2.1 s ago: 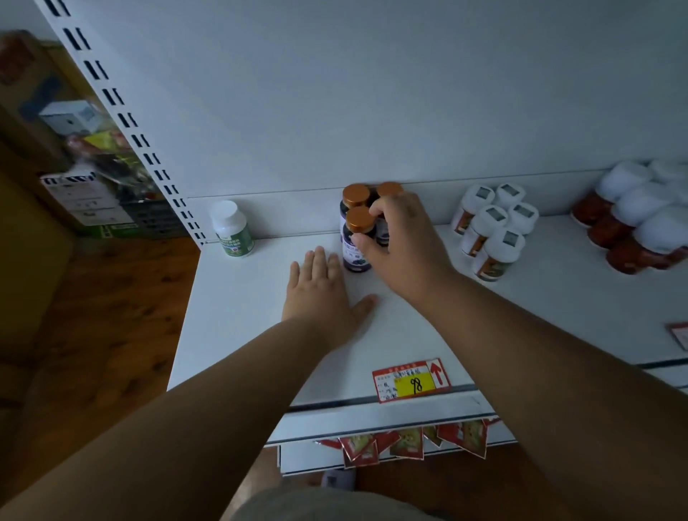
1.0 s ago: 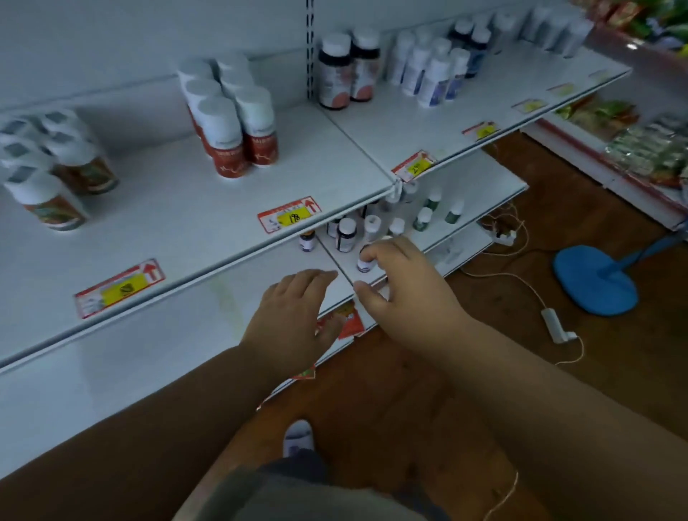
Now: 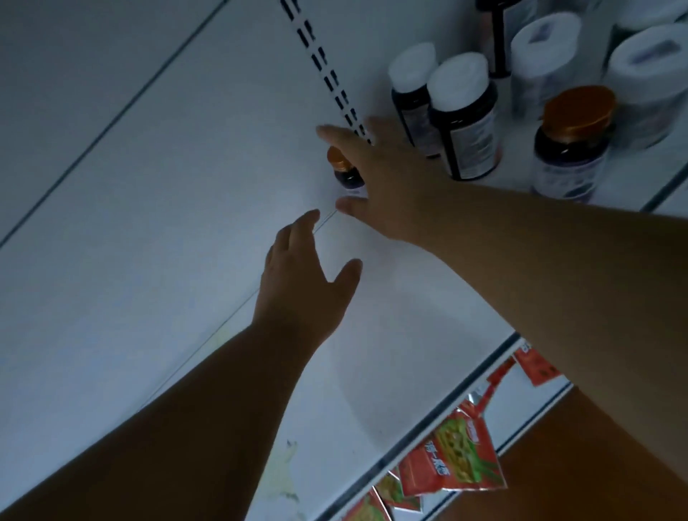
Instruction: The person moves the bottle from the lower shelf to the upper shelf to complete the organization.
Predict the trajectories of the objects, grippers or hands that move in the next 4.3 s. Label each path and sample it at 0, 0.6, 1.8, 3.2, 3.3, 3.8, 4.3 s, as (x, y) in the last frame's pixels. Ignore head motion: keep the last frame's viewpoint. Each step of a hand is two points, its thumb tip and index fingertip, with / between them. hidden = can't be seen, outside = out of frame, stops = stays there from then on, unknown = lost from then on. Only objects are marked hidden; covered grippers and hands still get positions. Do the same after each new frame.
purple-label bottle with orange cap: (346, 173) (605, 212) hidden hidden hidden hidden hidden
left hand: (356, 256)/(313, 204) (480, 293)/(412, 223) unknown
right hand: (336, 202)/(324, 127) (620, 71)/(560, 97) unknown

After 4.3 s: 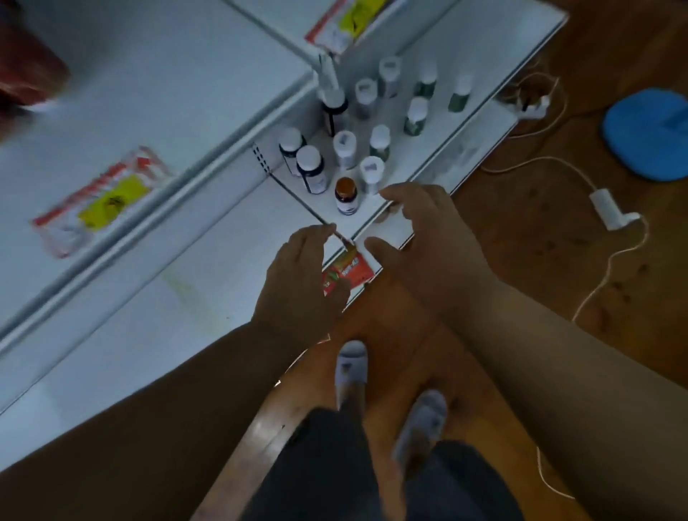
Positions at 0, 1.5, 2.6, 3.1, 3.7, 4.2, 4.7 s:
purple-label bottle with orange cap: (346, 196) (268, 410) hidden outside outside outside hidden
left hand: (355, 276)/(331, 229) outside/(162, 367) unknown
right hand: (367, 241)/(379, 190) (165, 371)/(163, 305) unknown

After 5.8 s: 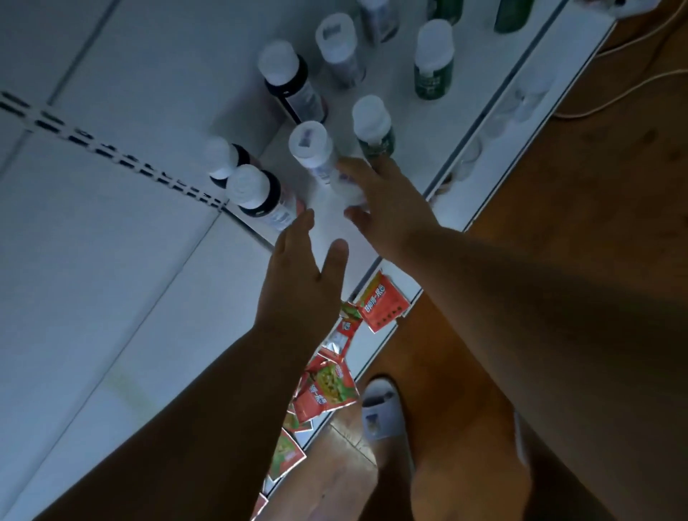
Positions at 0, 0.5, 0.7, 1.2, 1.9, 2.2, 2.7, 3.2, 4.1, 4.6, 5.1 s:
dark bottle with white cap and pink-white label: (263, 197) (263, 197) (263, 197) (263, 197) (263, 197) (263, 197) (263, 197) (263, 197) (263, 197) (263, 197) (271, 222)

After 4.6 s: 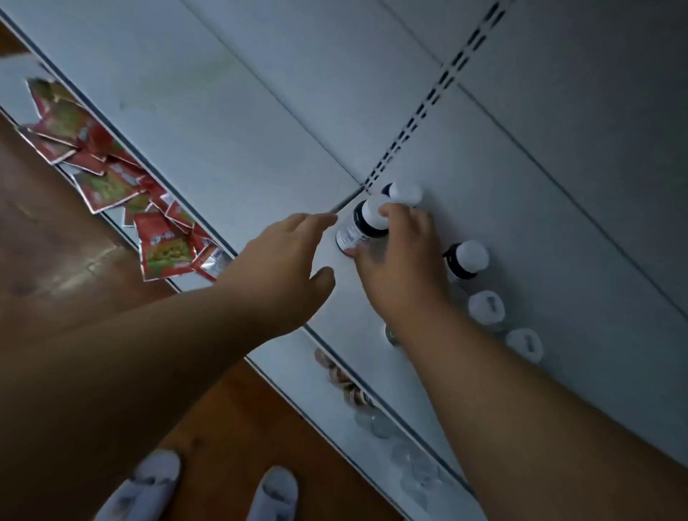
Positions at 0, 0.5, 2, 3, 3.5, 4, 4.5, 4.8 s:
dark bottle with white cap and pink-white label: (363, 223) (350, 222) hidden outside outside stops
left hand: (333, 261)/(334, 205) (312, 240)/(311, 196) unknown
right hand: (361, 243)/(378, 212) (339, 223)/(360, 191) unknown

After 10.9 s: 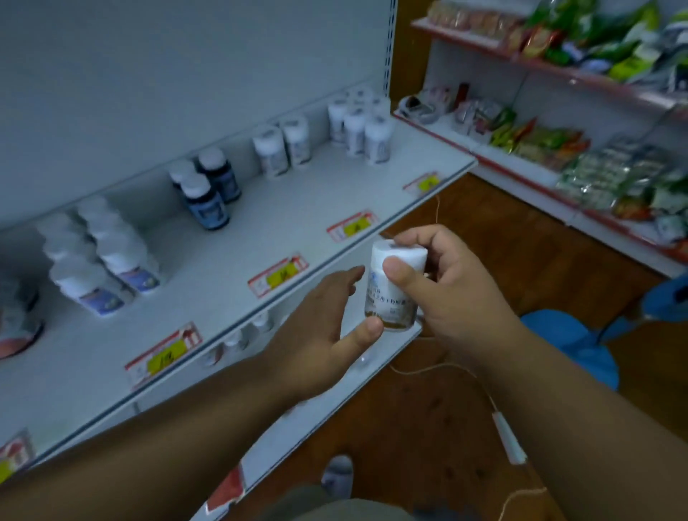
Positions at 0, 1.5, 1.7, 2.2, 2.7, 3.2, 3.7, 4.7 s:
white bottle with gold-trimmed label: (393, 285) (284, 169) (282, 172) (282, 172) (282, 172) hidden hidden hidden
green-label bottle with white cap: (237, 371) (237, 371) (237, 371) (237, 371) (237, 371) (237, 371) (224, 397) hidden
left hand: (383, 315)/(368, 262) (309, 191)/(266, 177) (325, 197)/(280, 181) (323, 311)/(265, 286) (185, 497)/(147, 462) (227, 424)/(195, 418) (213, 440)/(193, 434) unknown
right hand: (386, 258)/(394, 242) (293, 168)/(287, 145) (312, 170)/(301, 141) (311, 273)/(275, 237) (195, 457)/(178, 430) (228, 406)/(212, 379) (217, 415)/(208, 395) unknown

